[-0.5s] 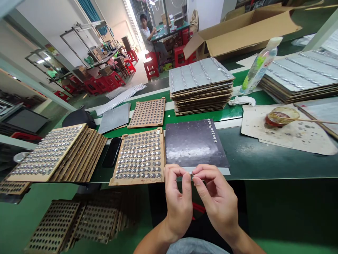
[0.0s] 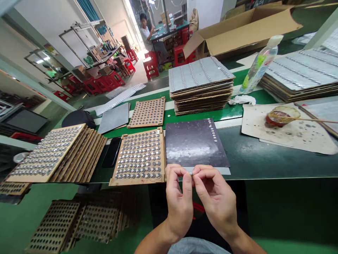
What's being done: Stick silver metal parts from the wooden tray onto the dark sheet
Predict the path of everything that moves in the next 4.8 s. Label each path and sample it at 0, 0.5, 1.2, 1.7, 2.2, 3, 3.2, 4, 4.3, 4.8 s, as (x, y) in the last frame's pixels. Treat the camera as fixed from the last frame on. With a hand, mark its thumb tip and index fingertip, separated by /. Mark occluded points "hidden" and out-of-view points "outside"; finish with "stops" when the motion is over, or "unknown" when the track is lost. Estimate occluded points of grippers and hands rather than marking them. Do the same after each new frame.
left hand: (187, 171)/(189, 180) (187, 172)/(189, 182) (189, 172)/(191, 183) (147, 132)/(144, 132) (146, 132)/(143, 132) (188, 167)/(189, 174) (187, 168)/(188, 176) (185, 169)/(187, 177) stops
right hand: (195, 175)/(195, 180) (199, 175)/(197, 179) (198, 167)/(196, 173) (217, 143)/(218, 143) (219, 142)/(218, 141) (193, 170)/(192, 171) (193, 173)/(192, 174) (194, 174)/(194, 180) (196, 174)/(195, 178) (196, 176)/(195, 180)

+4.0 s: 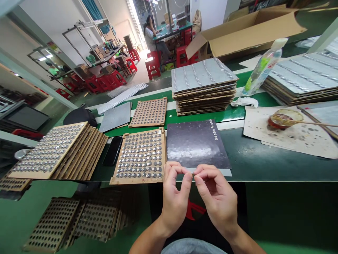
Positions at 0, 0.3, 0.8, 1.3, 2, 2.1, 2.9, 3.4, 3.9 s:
small silver metal part: hidden hidden hidden hidden hidden hidden (168, 152) (191, 170) (191, 175)
left hand: (188, 170)/(189, 177) (188, 171)/(189, 179) (189, 172)/(190, 179) (189, 174)/(190, 180) (146, 139)/(148, 143) (145, 137)/(143, 137) (167, 152)/(168, 156) (189, 167)/(190, 173) (187, 172)/(187, 177)
right hand: (197, 174)/(197, 181) (198, 175)/(198, 179) (199, 177)/(197, 180) (204, 173)/(200, 171) (218, 141)/(219, 141) (218, 141)/(219, 140) (208, 144)/(209, 146) (195, 171)/(193, 172) (193, 174)/(192, 176)

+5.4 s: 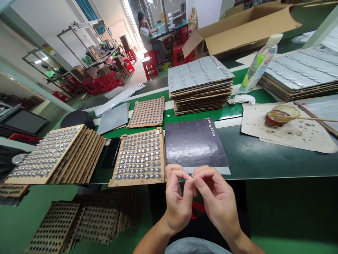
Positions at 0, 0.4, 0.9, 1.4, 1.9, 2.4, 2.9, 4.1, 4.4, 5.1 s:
small silver metal part: (193, 179) (192, 176) (192, 176) (192, 174) (188, 170) (192, 174) (190, 173) hidden hidden hidden
left hand: (188, 178)/(191, 183) (187, 172)/(190, 181) (186, 172)/(189, 180) (188, 171)/(190, 181) (187, 168)/(188, 178) (190, 170)/(192, 183) (186, 171)/(189, 183) (143, 141)/(142, 143) (143, 140)/(139, 139) (174, 158)/(176, 161)
right hand: (196, 176)/(195, 182) (202, 179)/(200, 174) (195, 177)/(194, 182) (194, 173)/(194, 176) (198, 168)/(196, 168) (197, 168)/(198, 177) (192, 170)/(194, 179) (212, 146)/(212, 145) (221, 144)/(218, 144) (204, 142)/(205, 144)

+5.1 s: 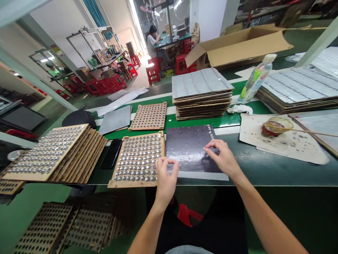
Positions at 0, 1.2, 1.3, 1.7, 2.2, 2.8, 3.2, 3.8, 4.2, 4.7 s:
small silver metal part: (176, 162) (192, 174) (193, 174) (194, 177) (195, 178) (194, 177) (192, 175) hidden hidden hidden
left hand: (175, 161)/(177, 164) (187, 172)/(189, 179) (187, 172)/(189, 179) (191, 175)/(192, 181) (190, 176)/(192, 182) (187, 174)/(189, 181) (188, 171)/(189, 180) (140, 142)/(137, 141) (138, 143)/(136, 143) (182, 163)/(184, 169)
right hand: (205, 147)/(205, 149) (199, 172)/(198, 177) (202, 171)/(199, 176) (205, 171)/(202, 178) (197, 174)/(196, 183) (198, 179)/(198, 182) (195, 177)/(195, 181) (213, 142)/(214, 140) (214, 140)/(214, 140) (194, 160)/(193, 161)

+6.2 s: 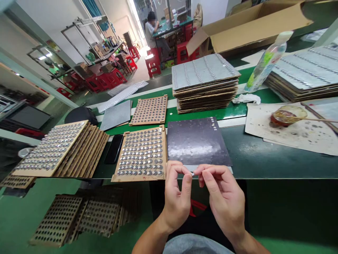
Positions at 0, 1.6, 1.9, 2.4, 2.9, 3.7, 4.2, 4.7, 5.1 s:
small silver metal part: hidden hidden hidden hidden hidden (181, 159) (191, 168) stops
right hand: (204, 170)/(200, 175) (197, 173)/(196, 177) (211, 147)/(210, 144) (217, 132)/(218, 131) (216, 129)/(215, 130) (206, 138)/(205, 140) (195, 169)/(193, 171) (196, 170)/(195, 173) (201, 165)/(198, 169)

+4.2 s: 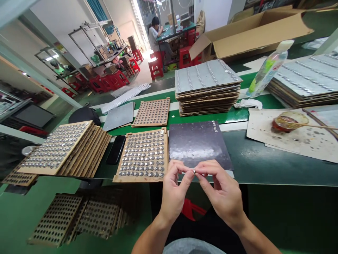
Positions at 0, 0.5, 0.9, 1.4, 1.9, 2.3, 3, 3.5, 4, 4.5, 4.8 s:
small silver metal part: hidden hidden hidden hidden hidden hidden hidden hidden hidden (173, 153) (196, 163)
left hand: (192, 168)/(192, 175) (188, 169)/(189, 175) (188, 168)/(190, 176) (185, 166)/(188, 174) (188, 171)/(190, 178) (189, 171)/(191, 179) (188, 167)/(189, 176) (154, 142)/(155, 146) (144, 135)/(139, 133) (171, 152)/(173, 156) (193, 162)/(194, 167)
right hand: (198, 172)/(195, 173) (199, 173)/(197, 176) (204, 168)/(200, 172) (201, 173)/(199, 176) (206, 168)/(200, 170) (197, 170)/(196, 178) (195, 172)/(195, 178) (206, 151)/(207, 147) (217, 141)/(217, 140) (212, 135)/(212, 138) (199, 163)/(198, 164)

